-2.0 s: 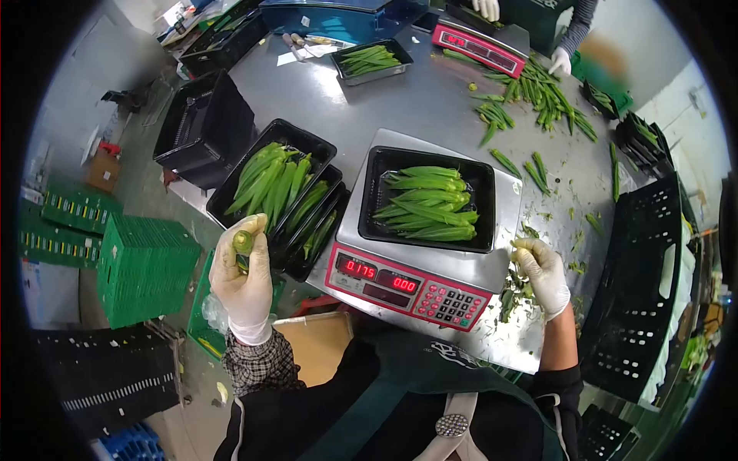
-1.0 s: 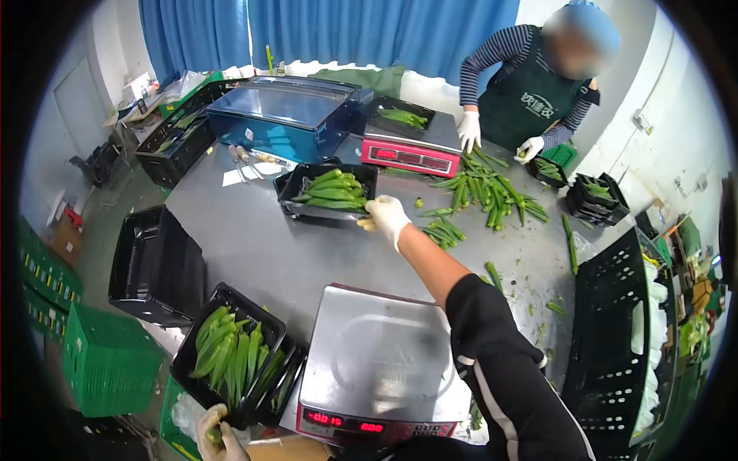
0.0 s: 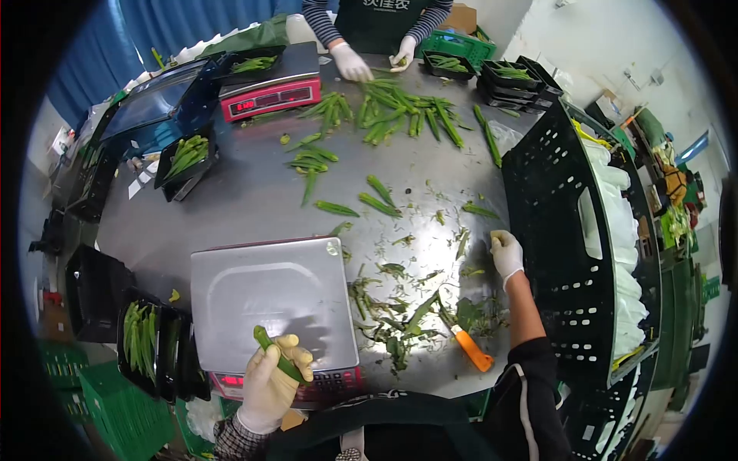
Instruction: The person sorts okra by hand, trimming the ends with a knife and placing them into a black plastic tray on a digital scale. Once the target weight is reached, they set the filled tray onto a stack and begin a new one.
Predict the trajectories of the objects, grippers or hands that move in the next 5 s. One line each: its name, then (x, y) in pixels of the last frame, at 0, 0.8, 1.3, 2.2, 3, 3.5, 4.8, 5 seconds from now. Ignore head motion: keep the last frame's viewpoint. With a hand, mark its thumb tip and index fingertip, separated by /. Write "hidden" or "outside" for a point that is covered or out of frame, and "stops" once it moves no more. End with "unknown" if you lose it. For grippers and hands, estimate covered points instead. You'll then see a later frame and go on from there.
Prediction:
black plastic tray: (88, 288) (88, 288) (88, 288) (88, 288) (88, 288) (80, 295) (243, 350) (243, 394)
okra pod: (279, 355) (370, 316) (366, 292) (367, 296) (57, 343) (82, 279) (260, 387) (149, 390)
okra pod: (480, 211) (466, 210) (378, 282) (378, 290) (53, 324) (83, 273) (268, 378) (155, 363)
long okra pod: (447, 124) (447, 124) (447, 124) (451, 115) (68, 330) (87, 275) (245, 381) (163, 358)
left hand: (269, 346)/(291, 344) (378, 302)/(394, 297) (372, 273)/(382, 263) (371, 274)/(391, 268) (67, 330)/(61, 318) (88, 297)/(79, 292) (247, 391)/(242, 380) (153, 389)/(134, 378)
right hand: (493, 239)/(492, 235) (471, 219)/(460, 218) (440, 166)/(444, 157) (472, 147)/(451, 152) (374, 280)/(365, 267) (403, 293)/(400, 286) (411, 322)/(406, 311) (434, 323)/(427, 311)

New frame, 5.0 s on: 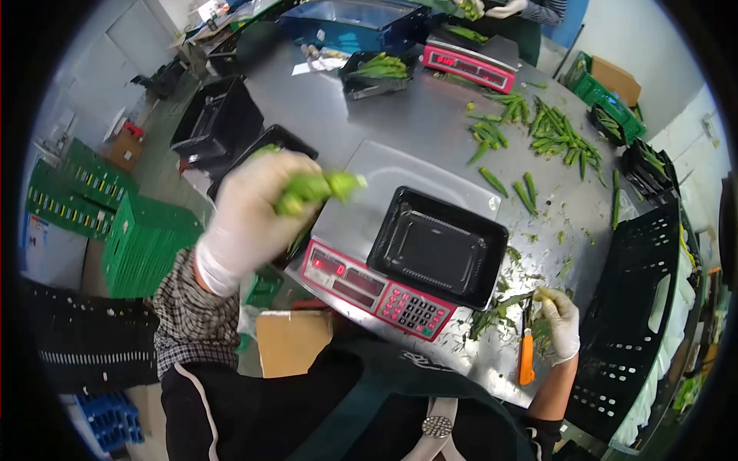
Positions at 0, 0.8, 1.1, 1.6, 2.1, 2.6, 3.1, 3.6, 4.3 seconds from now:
black plastic tray: (438, 247) (416, 236) (412, 241) stops
okra pod: (293, 203) (324, 244) (425, 240) (440, 260) stops
okra pod: (309, 188) (332, 227) (424, 234) (407, 225) stops
long okra pod: (334, 186) (365, 225) (437, 240) (395, 251) stops
okra pod: (525, 198) (525, 198) (525, 198) (525, 198) (522, 193) (548, 188) (506, 149) (488, 121) (539, 152)
okra pod: (530, 189) (530, 189) (530, 189) (530, 189) (530, 189) (530, 189) (532, 178) (502, 121) (549, 161)
okra pod: (494, 182) (494, 182) (494, 182) (494, 182) (494, 182) (494, 182) (494, 182) (493, 180) (547, 165)
left hand: (311, 200)/(314, 171) (351, 243)/(357, 215) (430, 245)/(436, 229) (429, 215)/(440, 198) (452, 210)/(459, 193) (539, 179)/(533, 179) (522, 140)/(522, 146) (503, 107)/(502, 114) (557, 175)/(554, 173)
right hand: (544, 300)/(540, 291) (442, 292)/(443, 289) (439, 310)/(449, 278) (553, 213)/(552, 211) (527, 200)/(531, 199) (557, 189)/(544, 192) (534, 189)/(534, 187) (508, 187)/(510, 184) (564, 183)/(552, 190)

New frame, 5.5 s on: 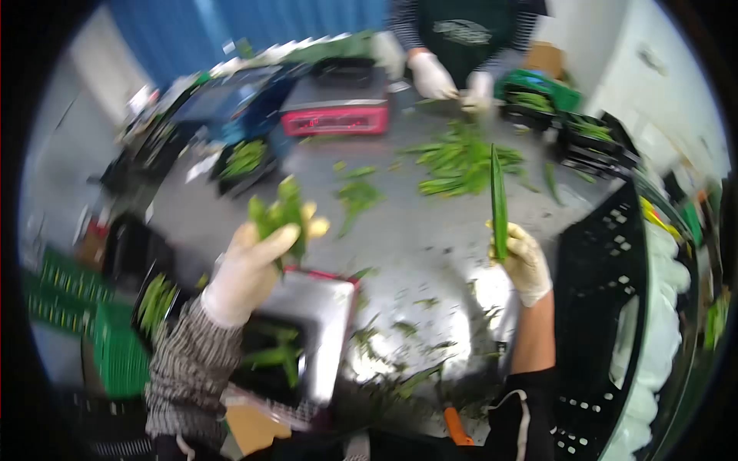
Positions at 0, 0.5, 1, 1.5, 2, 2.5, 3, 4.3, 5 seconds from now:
long okra pod: (268, 357) (268, 357) (268, 357) (268, 357) (238, 337) (220, 360) hidden hidden hidden
okra pod: (261, 219) (161, 356) (148, 372) (144, 372) (159, 370) (242, 377) stops
okra pod: (277, 219) (161, 355) (143, 371) (138, 372) (149, 370) (226, 388) hidden hidden hidden
okra pod: (293, 214) (182, 349) (157, 363) (147, 366) (159, 367) (223, 378) hidden hidden hidden
long okra pod: (498, 204) (239, 343) (250, 343) (233, 343) (240, 331) hidden hidden hidden hidden
left hand: (293, 232)/(303, 203) (174, 360)/(171, 340) (155, 369)/(148, 354) (151, 373)/(143, 356) (164, 373)/(158, 356) (212, 375)/(205, 350) (228, 343)/(227, 338) (214, 361)/(201, 333) (183, 351)/(170, 329)
right hand: (511, 240)/(493, 225) (259, 352)/(253, 335) (266, 349)/(280, 341) (250, 359)/(237, 336) (252, 357)/(258, 345) (294, 372)/(291, 359) (284, 383)/(288, 382) (301, 385)/(295, 365) (320, 304)/(328, 292)

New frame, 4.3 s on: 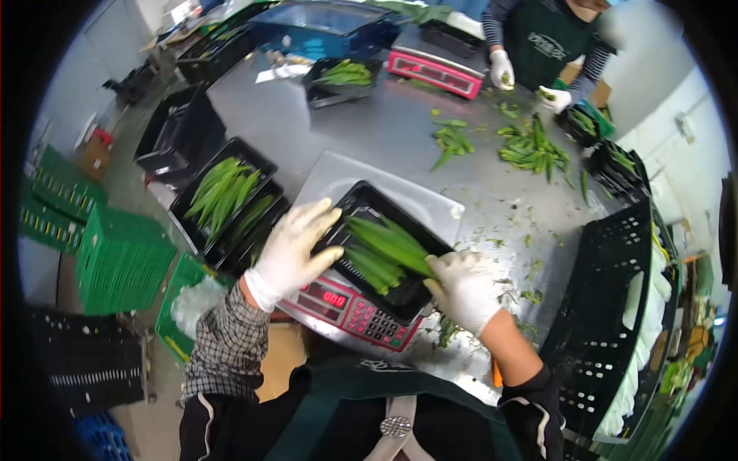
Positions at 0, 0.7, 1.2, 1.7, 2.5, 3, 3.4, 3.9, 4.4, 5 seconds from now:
small bunch of okra pods: hidden (543, 152) (524, 144) (555, 163) (534, 192) (377, 203) (373, 227) stops
left hand: (335, 252)/(336, 213) (304, 233)/(301, 200) (301, 221)/(303, 199) (325, 206)/(323, 187) (490, 219)/(489, 200) (357, 212)/(365, 199) (302, 177)/(309, 153) (265, 202)/(267, 186) (310, 209)/(320, 193) (314, 197)/(316, 187)
right hand: (434, 283)/(434, 261) (465, 208)/(469, 201) (510, 156)/(509, 150) (569, 158)/(560, 146) (559, 174)/(541, 158) (544, 307)/(533, 292) (514, 382)/(514, 371) (461, 301)/(458, 290) (539, 229)/(539, 227) (553, 170)/(557, 167)

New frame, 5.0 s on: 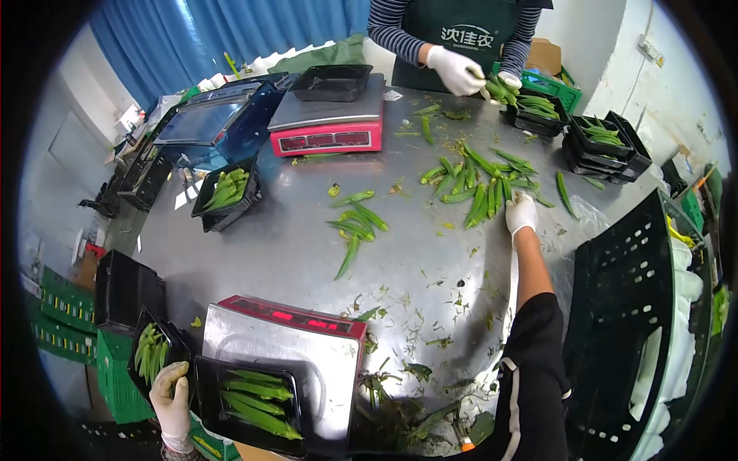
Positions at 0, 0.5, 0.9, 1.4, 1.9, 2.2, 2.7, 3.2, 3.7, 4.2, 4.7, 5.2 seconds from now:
pair of okra pods: (507, 190) (495, 183) (382, 216) (397, 214) (476, 370) outside (258, 399) (256, 379) (256, 379) (256, 379) hidden hidden
curved okra pod: (565, 194) (565, 194) (565, 194) (565, 194) (565, 194) (565, 194) (565, 194) (565, 194) (563, 197) (539, 199) (281, 386) (229, 393)
left hand: (186, 382)/(185, 372) (187, 383)/(187, 372) (184, 386)/(183, 376) (183, 391)/(183, 381) (182, 393)/(181, 382) (191, 381)/(193, 371) (247, 433)/(235, 409) (216, 394)/(210, 375) (206, 382)/(205, 365) (222, 409)/(218, 392) (245, 408)/(275, 389) (208, 435)/(218, 412)
right hand: (512, 201)/(516, 192) (481, 190)/(477, 187) (377, 223)/(382, 213) (392, 228)/(388, 221) (473, 388)/(471, 383) outside (237, 444)/(233, 407) (549, 254)/(553, 250) (568, 216)/(569, 216) (553, 268)/(543, 263) outside outside

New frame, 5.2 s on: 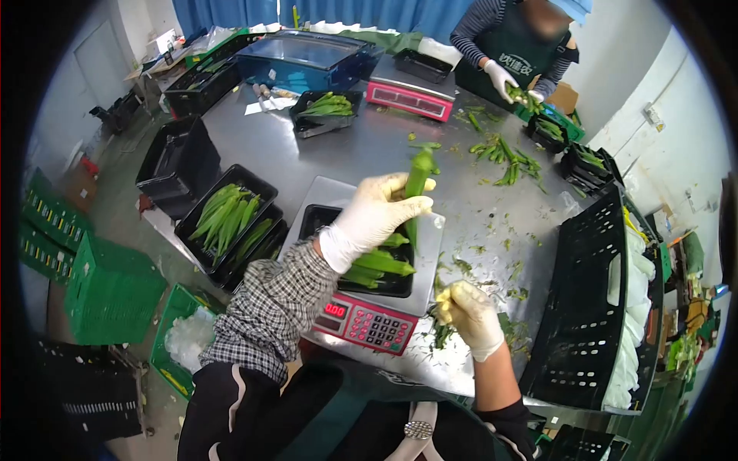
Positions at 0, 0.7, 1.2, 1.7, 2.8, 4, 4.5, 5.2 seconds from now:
curved okra pod: (416, 194) (371, 229) stops
curved okra pod: hidden hidden hidden hidden (532, 175) (516, 188) (467, 221) (215, 234)
dark green okra pod: hidden hidden hidden hidden (533, 185) (540, 201) (503, 260) (431, 244)
left hand: (426, 201)/(430, 190) (268, 198)/(273, 180) (371, 246)/(383, 219) (364, 224)/(374, 201) (346, 205)/(347, 197) (440, 209)/(445, 190) (457, 228)/(472, 227) (223, 260)/(231, 239)
right hand: (457, 288)/(442, 294) (468, 313)/(458, 315) (422, 286)/(425, 272) (478, 249)/(477, 243) (535, 179)/(531, 176) (545, 202)/(533, 187) (498, 260)/(494, 251) (420, 247)/(416, 243)

